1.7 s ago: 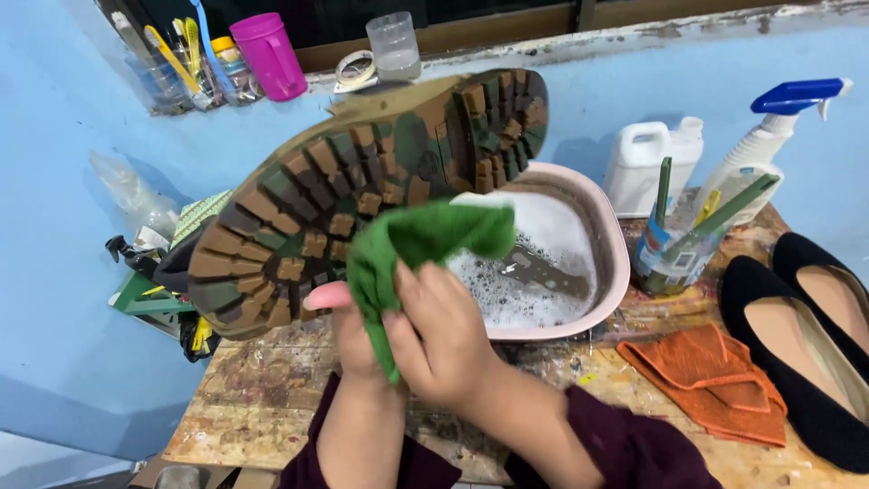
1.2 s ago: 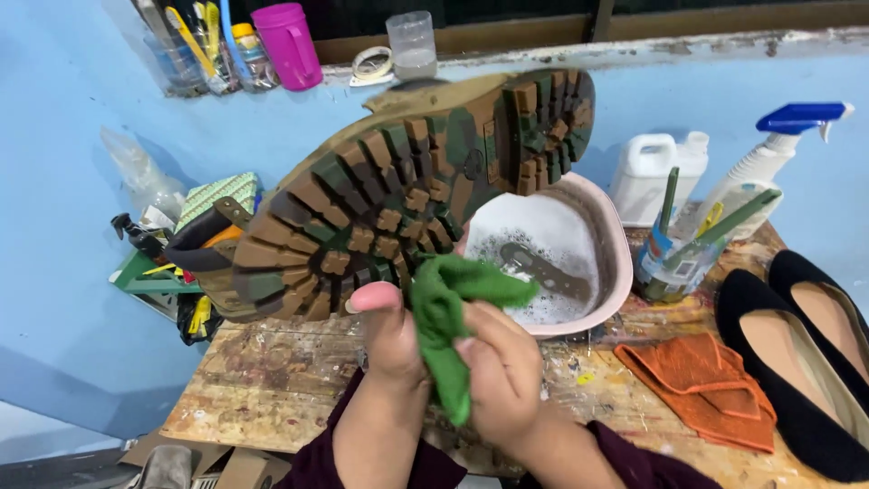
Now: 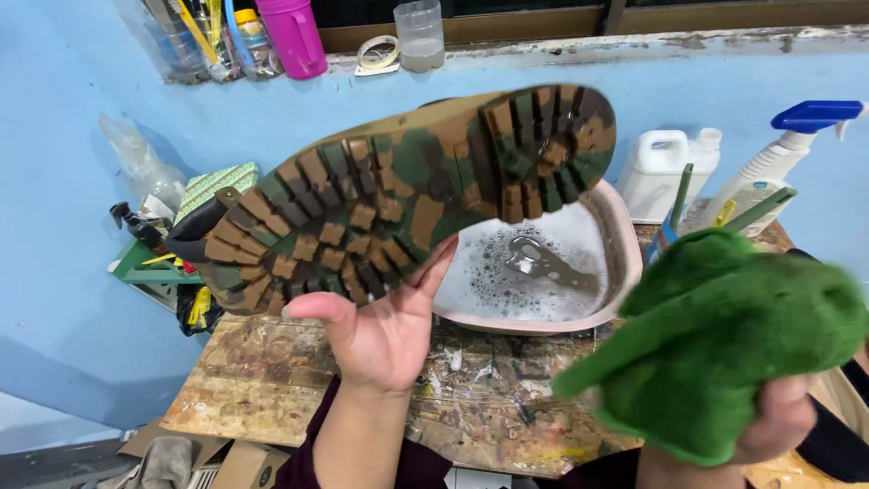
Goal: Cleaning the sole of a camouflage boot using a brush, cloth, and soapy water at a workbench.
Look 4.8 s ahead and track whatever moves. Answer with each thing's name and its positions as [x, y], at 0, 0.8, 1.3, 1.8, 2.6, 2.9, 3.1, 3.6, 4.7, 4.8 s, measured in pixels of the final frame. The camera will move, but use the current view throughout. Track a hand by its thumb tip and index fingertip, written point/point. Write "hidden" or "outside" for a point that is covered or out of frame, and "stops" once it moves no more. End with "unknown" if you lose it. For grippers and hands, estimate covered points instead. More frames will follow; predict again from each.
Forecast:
tan boot with camouflage sole: [407, 197] [470, 290] [350, 286] [333, 247] [356, 238] [341, 244] [329, 257] [312, 260] [320, 262] [320, 263]
green cloth: [720, 346] [656, 222] [521, 290] [616, 294] [546, 322] [521, 377] [596, 406] [557, 410] [553, 428] [553, 428]
right hand: [728, 344]/[720, 271] [637, 223]/[663, 195] [486, 313]/[535, 244] [635, 280]/[611, 266] [539, 322]/[536, 280] [465, 430]/[468, 396] [608, 435]/[585, 390] [552, 374]/[564, 359] [535, 386]/[536, 361] [535, 387]/[537, 364]

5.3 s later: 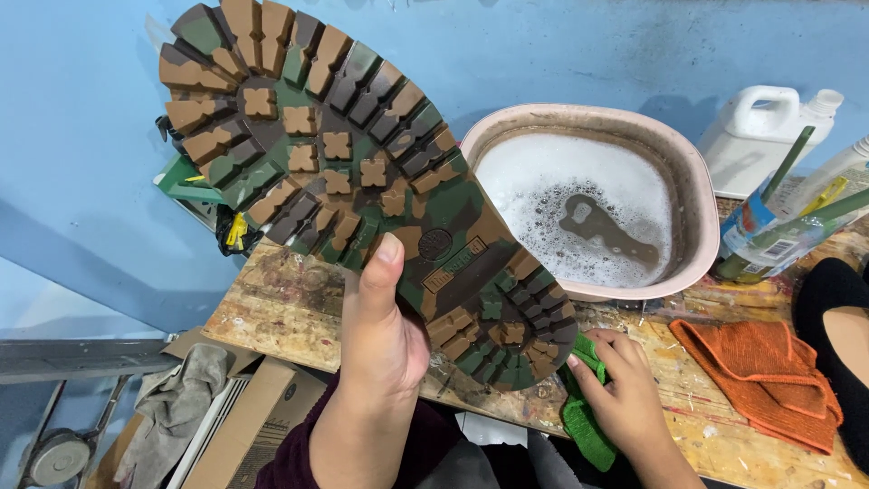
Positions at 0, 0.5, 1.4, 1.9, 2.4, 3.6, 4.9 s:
tan boot with camouflage sole: [373, 197] [373, 201] [356, 199] [343, 218] [399, 270] [350, 308] [350, 308]
green cloth: [587, 405] [591, 395] [639, 384] [710, 400] [693, 406] [473, 405] [544, 383]
left hand: [392, 244]/[407, 212] [401, 255]/[383, 202] [376, 249]/[397, 205] [376, 280]/[345, 239] [416, 288]/[358, 252] [465, 385]/[484, 386] outside/[581, 412]
right hand: [574, 361]/[580, 339] [589, 358]/[588, 341] [706, 367]/[675, 329] [783, 362]/[775, 320] [732, 392]/[735, 340] [667, 338]/[666, 352] [543, 382]/[538, 360]

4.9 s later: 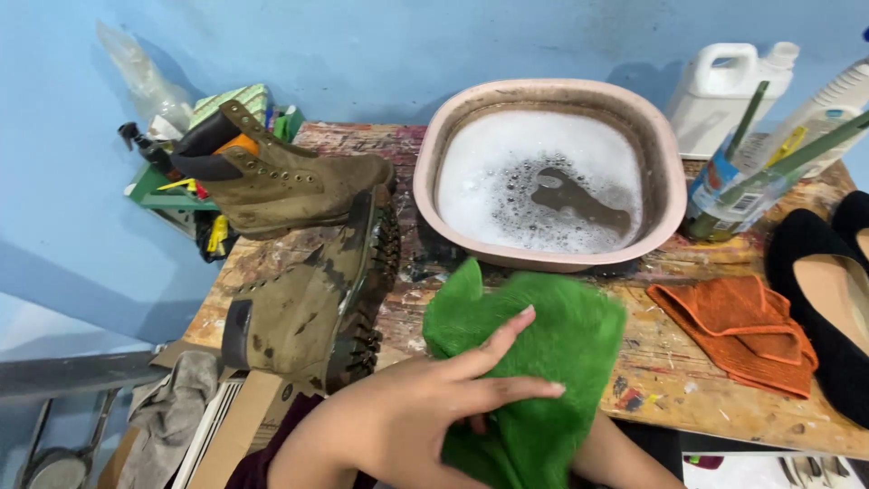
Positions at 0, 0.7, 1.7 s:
tan boot with camouflage sole: [323, 299] [323, 299] [320, 273]
green cloth: [530, 360] [527, 361] [580, 388]
left hand: [492, 487]/[553, 382] [486, 338]/[490, 328] [346, 298]/[283, 242]
right hand: [534, 361]/[527, 339] [644, 339]/[628, 320] [615, 337]/[623, 304]

